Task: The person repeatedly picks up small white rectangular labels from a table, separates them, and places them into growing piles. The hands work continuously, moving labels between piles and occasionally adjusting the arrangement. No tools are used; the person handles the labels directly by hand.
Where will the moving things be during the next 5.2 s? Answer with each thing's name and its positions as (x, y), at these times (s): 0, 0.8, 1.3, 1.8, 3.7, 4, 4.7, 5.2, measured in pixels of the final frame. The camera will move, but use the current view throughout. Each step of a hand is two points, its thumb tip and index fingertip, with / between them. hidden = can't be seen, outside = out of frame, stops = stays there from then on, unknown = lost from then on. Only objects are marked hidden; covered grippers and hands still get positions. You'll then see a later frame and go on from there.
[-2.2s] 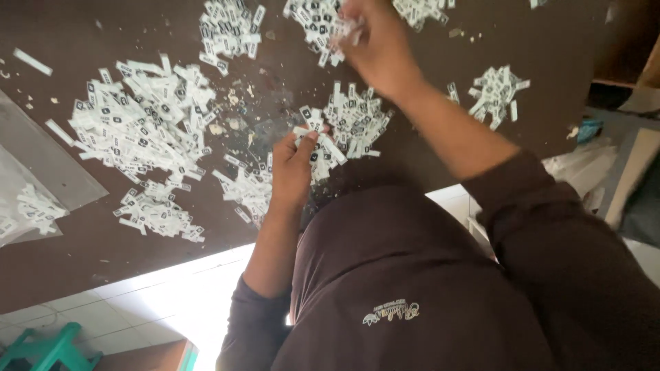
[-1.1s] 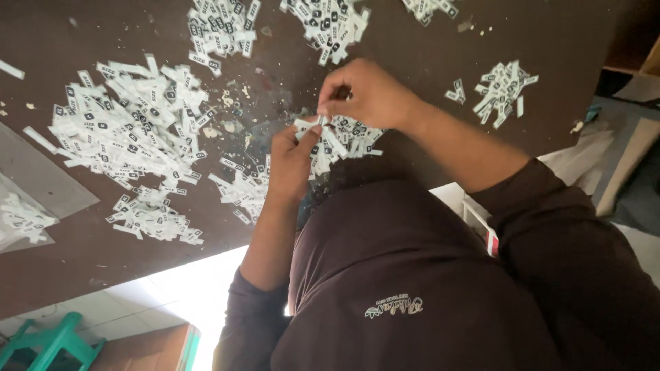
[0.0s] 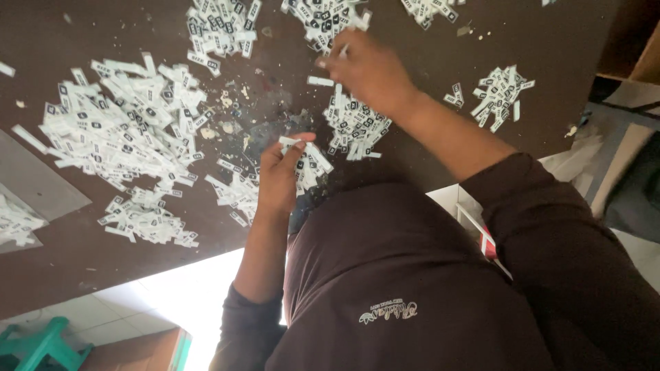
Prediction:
bunch of white labels: (308, 160) (313, 161) (310, 163) (317, 163) (324, 204) (343, 183) (352, 192) (344, 227)
small white label: hidden (298, 125) (343, 10) hidden hidden hidden hidden hidden
small white label: hidden hidden hidden hidden (407, 61) outside hidden hidden
left hand: (303, 144)/(313, 137) (293, 136)/(297, 135) (302, 139)/(312, 138) (310, 140)/(320, 139) (329, 200)/(326, 179) (345, 176)/(342, 158) (365, 183)/(363, 168) (360, 226)/(362, 211)
right hand: (333, 72)/(325, 63) (311, 149)/(312, 143) (330, 8)/(343, 11) (346, 9)/(362, 16) (413, 56)/(412, 60) outside (416, 181)/(411, 172) (387, 239)/(378, 245)

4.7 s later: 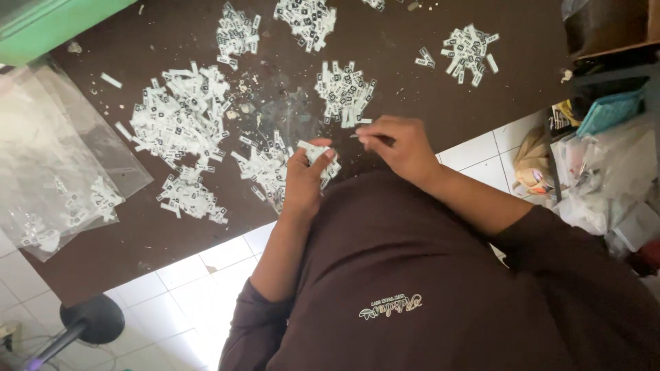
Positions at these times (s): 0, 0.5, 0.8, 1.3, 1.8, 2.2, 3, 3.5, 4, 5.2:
bunch of white labels: (323, 162) (317, 190) (316, 181) (308, 161) (324, 151) (326, 153) (291, 161) (282, 164) (272, 160) (297, 150)
small white label: hidden (328, 187) (340, 173) (349, 105) hidden hidden hidden hidden hidden hidden
small white label: hidden hidden hidden hidden (325, 134) (333, 133) (297, 71) hidden hidden hidden
left hand: (331, 152)/(330, 143) (328, 187)/(330, 175) (328, 175)/(327, 167) (310, 148)/(310, 139) (328, 141)/(326, 134) (329, 142)/(327, 138) (291, 148)/(290, 148) (287, 151)/(284, 149) (266, 152)/(272, 141) (298, 136)/(297, 133)
right hand: (363, 138)/(360, 133) (345, 189)/(330, 188) (355, 174)/(351, 152) (349, 105)/(352, 102) (334, 135)/(336, 138) (341, 130)/(336, 133) (310, 64)/(312, 66) (291, 134)/(292, 146) (302, 44)/(307, 48) (322, 100)/(322, 93)

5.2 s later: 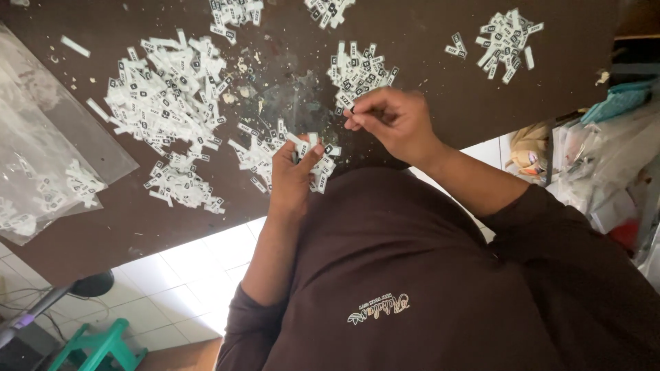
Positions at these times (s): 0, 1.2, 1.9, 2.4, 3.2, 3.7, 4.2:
bunch of white labels: (318, 162) (289, 160) (298, 165) (340, 164) (382, 150) (370, 152) (303, 168)
small white label: hidden hidden (309, 150) (358, 137) hidden hidden hidden
small white label: hidden hidden hidden hidden (391, 124) (389, 115) (346, 95)
left hand: (319, 147)/(318, 141) (284, 146)/(286, 139) (298, 148)/(299, 146) (342, 142)/(344, 141) (380, 126)/(378, 125) (369, 133)/(370, 127) (301, 162)/(304, 147)
right hand: (357, 118)/(358, 109) (304, 67)/(308, 65) (311, 150)/(309, 144) (375, 128)/(373, 130) outside (400, 114)/(394, 111) (342, 85)/(343, 80)

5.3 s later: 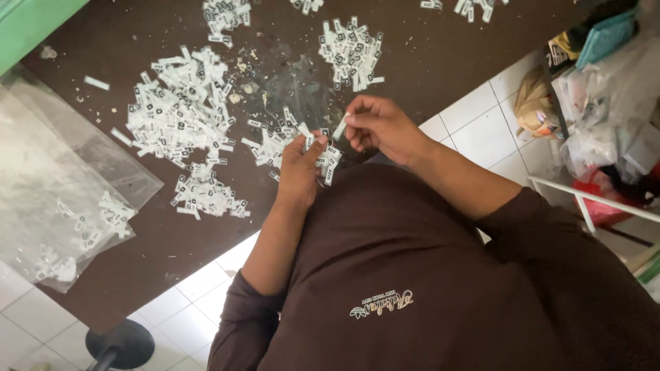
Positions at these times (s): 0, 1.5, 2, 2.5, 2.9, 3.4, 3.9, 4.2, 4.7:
bunch of white labels: (324, 156) (369, 93) (371, 88) (373, 88) (375, 91) (349, 116) (327, 120) (327, 119) (354, 114)
small white label: (340, 127) outside outside hidden hidden hidden hidden hidden hidden
small white label: hidden hidden hidden (366, 67) (386, 70) (385, 23) hidden hidden hidden
small white label: hidden hidden hidden hidden hidden hidden (324, 103) (321, 98) (367, 6)
left hand: (322, 138)/(323, 134) (362, 74)/(362, 71) (367, 73)/(365, 70) (366, 68)/(363, 65) (380, 71)/(374, 67) (346, 103)/(349, 98) (329, 110)/(328, 102) (327, 101)/(325, 96) (352, 100)/(353, 94)
right hand: (350, 117)/(351, 120) outside outside unknown

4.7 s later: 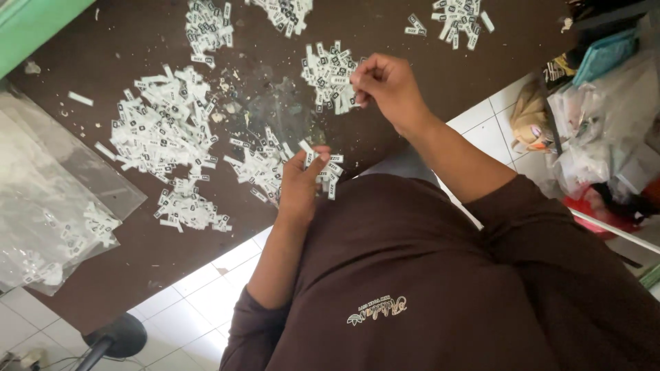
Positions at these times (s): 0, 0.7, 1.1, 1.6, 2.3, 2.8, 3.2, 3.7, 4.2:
bunch of white labels: (326, 170) (361, 132) (377, 122) (378, 144) (403, 133) (383, 141) (324, 176) (297, 197) (320, 165)
small white label: hidden (366, 113) (398, 75) (483, 2) hidden hidden hidden hidden hidden
small white label: hidden hidden hidden (341, 147) (364, 133) (364, 116) (347, 132) (344, 130) (399, 60)
left hand: (325, 158)/(327, 151) (359, 117)/(354, 109) (374, 109)/(370, 100) (383, 141)/(382, 127) (406, 121)/(405, 113) (388, 134)/(392, 124) (328, 168)/(333, 156) (300, 190)/(306, 180) (324, 159)/(328, 149)
right hand: (354, 78)/(356, 81) (364, 106)/(365, 109) (403, 72)/(402, 71) (478, 16)/(479, 9) (413, 103)/(404, 94) (381, 92)/(380, 98) (350, 150)/(352, 145) (339, 156)/(341, 152) (404, 69)/(407, 64)

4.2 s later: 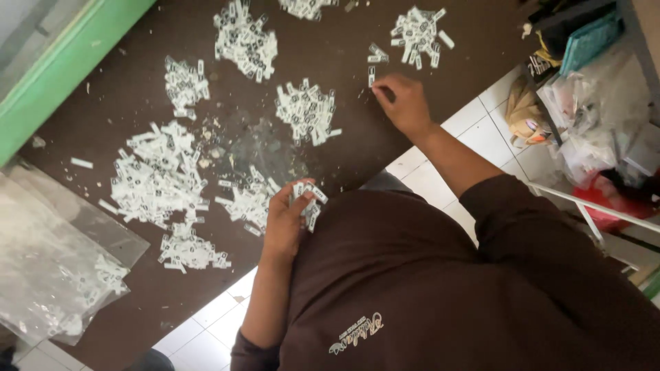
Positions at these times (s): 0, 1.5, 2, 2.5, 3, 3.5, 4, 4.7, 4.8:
bunch of white labels: (308, 202) (333, 164) (287, 201) (258, 223) (280, 212) (299, 198) (309, 180) (297, 158) (297, 161)
small white label: (371, 75) (364, 60) (364, 60) (364, 60) (364, 60) (364, 60) (364, 60) (364, 60) hidden
small white label: hidden (343, 142) (312, 160) hidden hidden hidden hidden hidden hidden
small white label: hidden hidden hidden hidden (276, 186) (304, 170) (313, 158) (298, 20) hidden
left hand: (310, 195)/(313, 184) (333, 151)/(333, 145) (286, 191)/(287, 183) (253, 222)/(256, 207) (279, 198)/(282, 191) (298, 180)/(299, 174) (313, 164)/(313, 161) (295, 143)/(296, 145) (296, 144)/(296, 147)
right hand: (373, 90)/(374, 85) (350, 143)/(347, 140) (310, 158)/(308, 151) (242, 70)/(247, 78) (278, 179)/(280, 181) (305, 161)/(306, 164) (312, 156)/(311, 156) (297, 10)/(305, 19) (296, 53)/(300, 45)

